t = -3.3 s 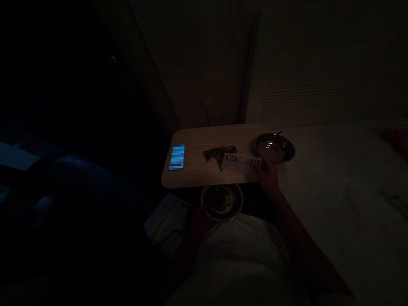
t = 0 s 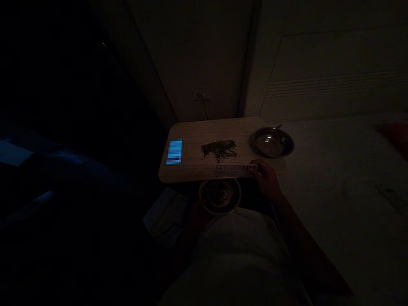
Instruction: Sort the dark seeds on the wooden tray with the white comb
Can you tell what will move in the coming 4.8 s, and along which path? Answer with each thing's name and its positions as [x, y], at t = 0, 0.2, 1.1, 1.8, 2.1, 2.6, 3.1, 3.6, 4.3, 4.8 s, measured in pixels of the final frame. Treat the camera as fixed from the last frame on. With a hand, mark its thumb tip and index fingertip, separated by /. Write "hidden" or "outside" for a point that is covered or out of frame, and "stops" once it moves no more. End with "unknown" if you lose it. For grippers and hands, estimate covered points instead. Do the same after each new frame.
white slotted comb: [235, 171] [236, 171] [240, 165] [244, 160] [239, 165] [244, 160] [243, 162] [244, 162] [241, 163] [238, 163]
right hand: [251, 169]/[250, 167] [251, 169]/[250, 168] [254, 165]/[254, 163] [258, 163]/[259, 161] [253, 166]/[253, 164] [258, 161]/[258, 160] [257, 162]/[257, 160] [257, 164]/[258, 161] [254, 164]/[255, 163] [252, 163]/[253, 162]

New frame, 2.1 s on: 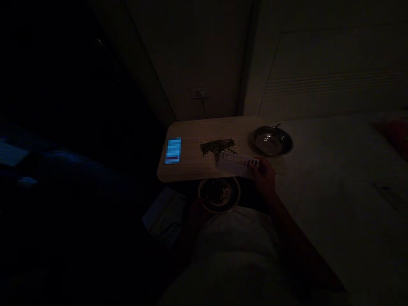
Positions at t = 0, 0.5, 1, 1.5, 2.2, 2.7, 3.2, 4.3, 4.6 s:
white slotted comb: [238, 164] [243, 158] [242, 160] [243, 161] [240, 161] [237, 161] [235, 162] [239, 162] [243, 158]

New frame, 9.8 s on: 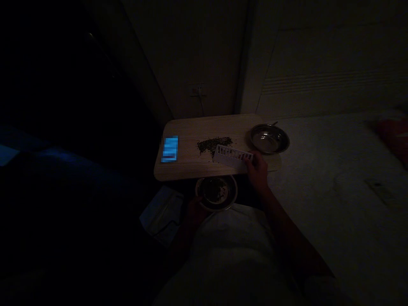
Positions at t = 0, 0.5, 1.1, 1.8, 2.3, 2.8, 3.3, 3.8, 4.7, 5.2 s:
white slotted comb: [232, 157] [231, 157] [230, 158] [223, 158] [222, 161] [220, 165] [222, 168] [245, 151] [243, 156] [246, 154]
right hand: [246, 159]/[246, 157] [245, 159]/[245, 157] [244, 159]/[244, 157] [238, 159]/[237, 157] [236, 160]/[235, 159] [234, 162]/[233, 160] [234, 164]/[234, 163] [260, 157]/[263, 155] [254, 157]/[255, 155] [259, 157]/[260, 151]

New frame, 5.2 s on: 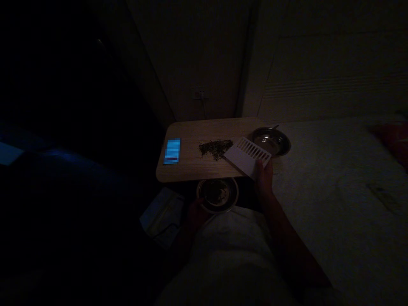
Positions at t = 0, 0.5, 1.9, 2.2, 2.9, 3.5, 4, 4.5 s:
white slotted comb: [247, 157] [238, 159] [249, 155] [247, 155] [239, 154] [240, 154] stops
right hand: [260, 160]/[261, 154] [249, 164]/[251, 157] [256, 161]/[258, 154] [254, 162]/[256, 154] [247, 161]/[247, 152] [249, 159]/[248, 151] [251, 159]/[250, 151] [252, 160]/[252, 152]

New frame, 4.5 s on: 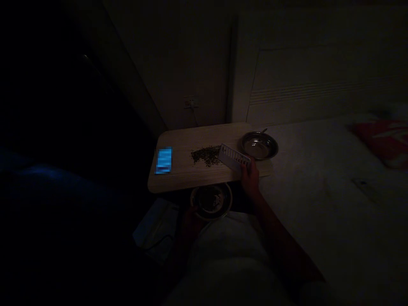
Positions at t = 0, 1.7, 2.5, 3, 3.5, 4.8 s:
white slotted comb: [234, 159] [224, 161] [224, 164] [223, 164] [220, 165] [229, 168]
right hand: [242, 164]/[243, 156] [234, 166]/[232, 158] [235, 167]/[231, 161] [234, 168]/[231, 161] [232, 167]/[228, 161] [239, 170]/[237, 164]

